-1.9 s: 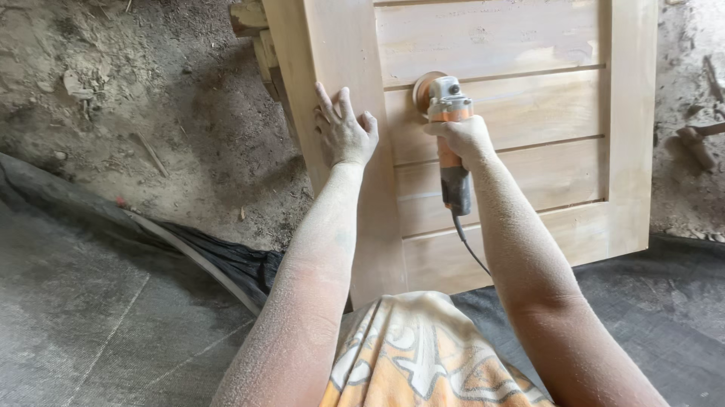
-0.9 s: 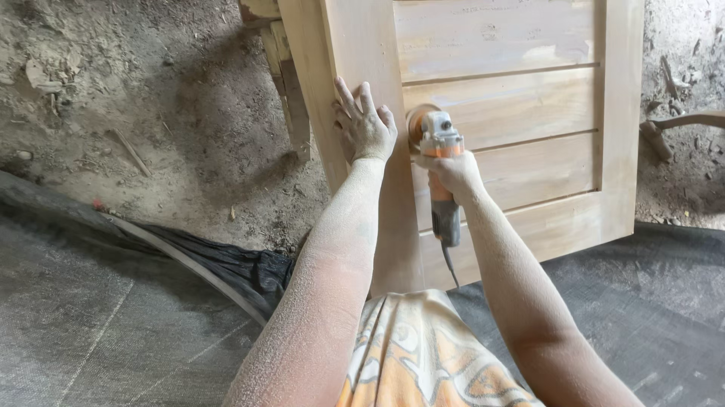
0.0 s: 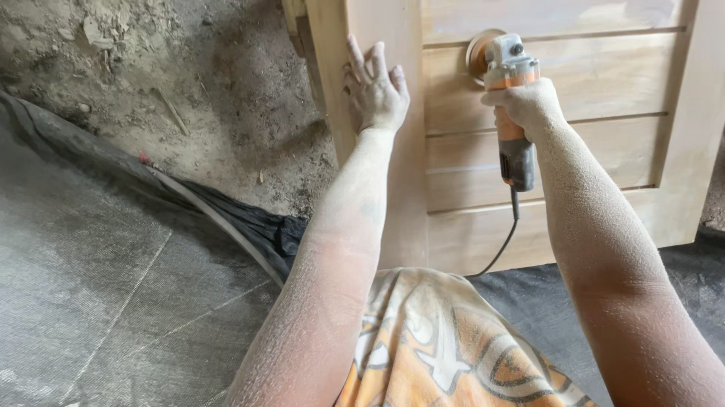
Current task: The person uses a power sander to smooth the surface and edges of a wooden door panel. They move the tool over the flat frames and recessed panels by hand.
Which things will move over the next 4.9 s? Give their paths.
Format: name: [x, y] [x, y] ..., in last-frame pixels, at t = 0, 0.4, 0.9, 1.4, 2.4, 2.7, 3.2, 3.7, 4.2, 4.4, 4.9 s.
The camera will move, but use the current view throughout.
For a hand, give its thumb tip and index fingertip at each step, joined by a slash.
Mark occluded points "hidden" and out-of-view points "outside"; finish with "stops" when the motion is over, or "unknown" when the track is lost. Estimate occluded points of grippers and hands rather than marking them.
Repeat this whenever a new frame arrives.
orange and grey power sander: [512, 104] [539, 100] [599, 110] [604, 126] [494, 122] [557, 143] [528, 114] [545, 315] outside outside outside
black power cord: [506, 241] [506, 241] [506, 241] [506, 241] [506, 241] [506, 241] [506, 241] hidden hidden hidden [390, 357]
left hand: [392, 62]/[374, 38] [363, 57]/[347, 29] [356, 54]/[340, 23] [356, 52]/[340, 22] [340, 35]/[316, 6] [341, 34]/[317, 5] [348, 25]/outside [343, 74]/[307, 42] [446, 353]/[449, 345] [416, 355]/[418, 344] [408, 343]/[405, 337]
right hand: [483, 98]/[493, 85] [518, 96]/[529, 92] [577, 101]/[588, 99] [589, 117]/[598, 115] [473, 122]/[488, 114] [544, 130]/[552, 124] [514, 108]/[524, 104] [549, 310]/[551, 290] outside outside outside

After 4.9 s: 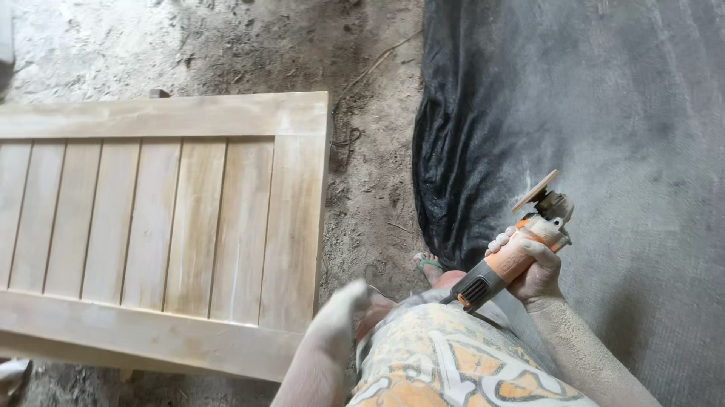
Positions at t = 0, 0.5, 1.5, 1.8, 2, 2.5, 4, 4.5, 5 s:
orange and grey power sander: [515, 254] [494, 169] [216, 182] [154, 196] [103, 206] [92, 258] [201, 281] [237, 254] [324, 235]
black power cord: [481, 318] [318, 139] [172, 302] [135, 303] [114, 290] outside [63, 234] [70, 200] [70, 200]
left hand: [403, 283]/[398, 282] [139, 20]/[147, 16] [115, 319]/[124, 310] [80, 319]/[94, 314] [42, 300]/[51, 304] outside [74, 226]/[74, 229] [76, 212]/[71, 205] [87, 201]/[83, 193]
right hand: [525, 243]/[513, 230] [518, 167]/[509, 166] [211, 158]/[207, 165] [153, 168]/[150, 176] [106, 191]/[100, 187] [88, 240]/[105, 232] [182, 289]/[201, 285] [223, 249]/[246, 247] [318, 224]/[332, 225]

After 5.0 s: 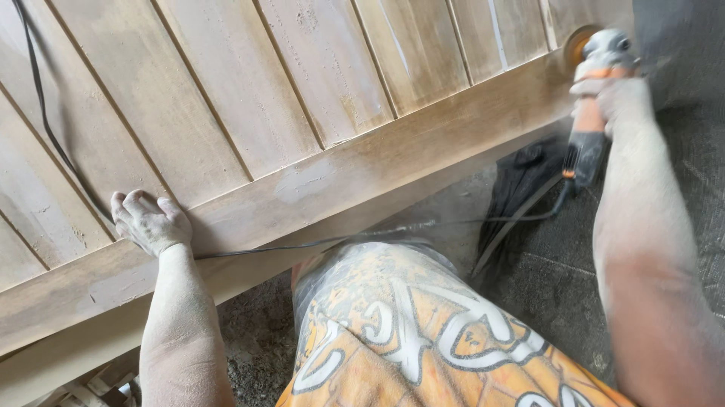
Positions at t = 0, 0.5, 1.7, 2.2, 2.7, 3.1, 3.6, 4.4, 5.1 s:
orange and grey power sander: [594, 102] [561, 146] [378, 153] [329, 152] [282, 180] [354, 162] [348, 139] [324, 255] [367, 312]
black power cord: [85, 190] [85, 190] [85, 190] [85, 190] [127, 210] [69, 224] [65, 245] outside outside
slatted wooden door with filler patches: [227, 102] [227, 102] [227, 102] [227, 102] [227, 102] [227, 102] [227, 102] [227, 102] [197, 95]
left hand: [162, 202]/[143, 194] [166, 210]/[144, 204] [119, 241]/[91, 226] [115, 217]/[82, 202] [109, 254]/[102, 224] [75, 272]/[45, 253] [86, 295]/[57, 264] outside [8, 268]/[25, 269]
right hand: [582, 87]/[593, 82] [549, 133]/[551, 128] [356, 155]/[373, 144] [300, 145]/[312, 128] [260, 187]/[269, 168] [325, 156]/[328, 144] [337, 141]/[342, 132] [305, 230]/[309, 217] [360, 305]/[371, 288]

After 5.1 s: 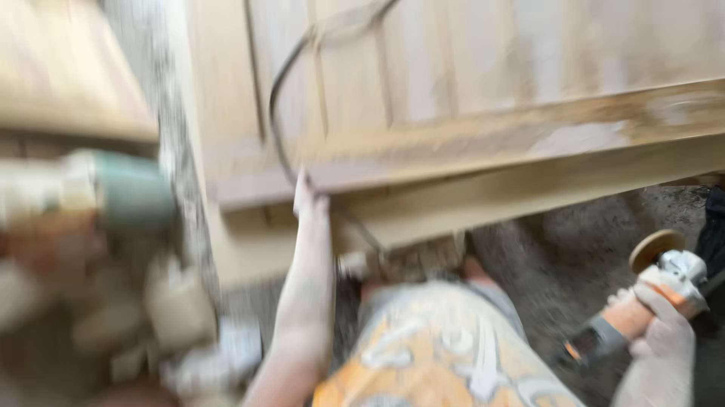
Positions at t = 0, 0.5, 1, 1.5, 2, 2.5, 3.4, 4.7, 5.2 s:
orange and grey power sander: [637, 308] [622, 373] [659, 298] [577, 188] [659, 166] [625, 172] [627, 175] [618, 185] [612, 173]
black power cord: [283, 153] [269, 175] [324, 202] [297, 181] [324, 170] [354, 157] stops
slatted wooden door with filler patches: [498, 62] [495, 93] [502, 93] stops
left hand: [301, 163]/[305, 170] [305, 213]/[311, 209] [349, 245]/[359, 249] [336, 200]/[336, 203] [358, 204]/[328, 186] [395, 155]/[372, 137] [400, 156]/[373, 143] [409, 155]/[382, 139] [411, 154]/[384, 139]
right hand: [638, 295]/[641, 285] [637, 353]/[635, 349] [661, 287]/[662, 277] [557, 191]/[555, 169] [633, 163]/[656, 159] [592, 165]/[598, 160] [606, 167]/[613, 159] [599, 185]/[617, 179] [590, 165]/[601, 163]

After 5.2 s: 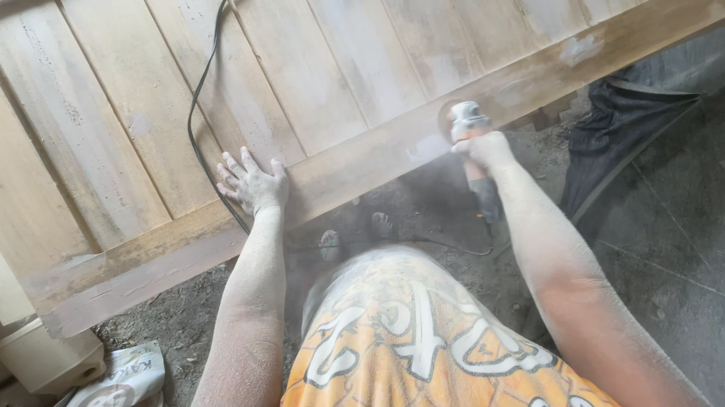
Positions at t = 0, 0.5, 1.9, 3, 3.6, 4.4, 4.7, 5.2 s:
orange and grey power sander: [476, 156] [490, 154] [507, 177] [502, 178] [645, 121] [603, 169] [636, 145] [664, 125]
left hand: [275, 166]/[240, 152] [277, 165]/[243, 153] [278, 174]/[244, 158] [277, 174]/[249, 158] [305, 227]/[276, 217] [425, 188]/[409, 171] [373, 181]/[361, 173] [354, 176]/[343, 174]
right hand: [456, 152]/[467, 146] [463, 157]/[470, 150] [488, 166]/[495, 157] [485, 172]/[498, 169] [567, 128]/[580, 121] [583, 168]/[593, 161] [614, 152]/[623, 135] [640, 106]/[645, 96]

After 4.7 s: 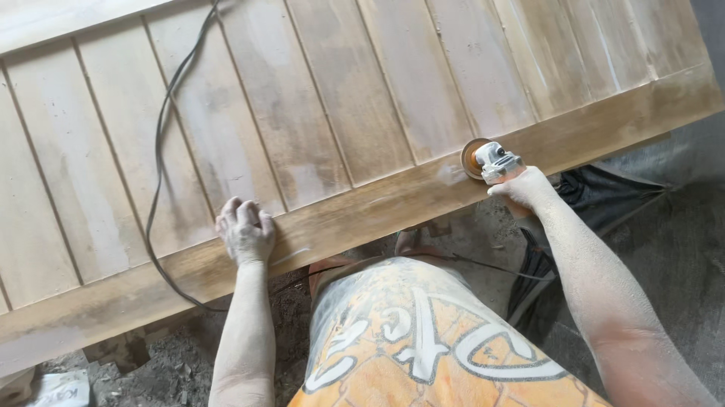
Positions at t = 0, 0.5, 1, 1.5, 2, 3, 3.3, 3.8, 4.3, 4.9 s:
orange and grey power sander: [510, 187] [522, 169] [407, 144] [521, 127] [655, 145] [641, 211] [546, 189] [612, 184] [623, 188] [628, 158]
black power cord: [149, 226] [149, 226] [149, 226] [149, 226] [149, 226] [149, 226] [149, 226] [149, 226] [149, 226] [290, 225]
left hand: [259, 216]/[249, 209] [240, 211]/[231, 209] [211, 162]/[206, 159] [262, 199]/[238, 187] [387, 172]/[373, 150] [412, 183]/[411, 159] [379, 202]/[374, 191] [355, 217]/[353, 211] [348, 226]/[343, 218] [315, 259]/[305, 259]
right hand: [490, 192]/[501, 178] [498, 152]/[507, 143] [394, 155]/[403, 140] [500, 130]/[507, 121] [633, 138]/[638, 130] [657, 190]/[655, 178] [533, 211]/[544, 188] [592, 183]/[605, 178] [599, 194]/[596, 178] [606, 170]/[608, 141]

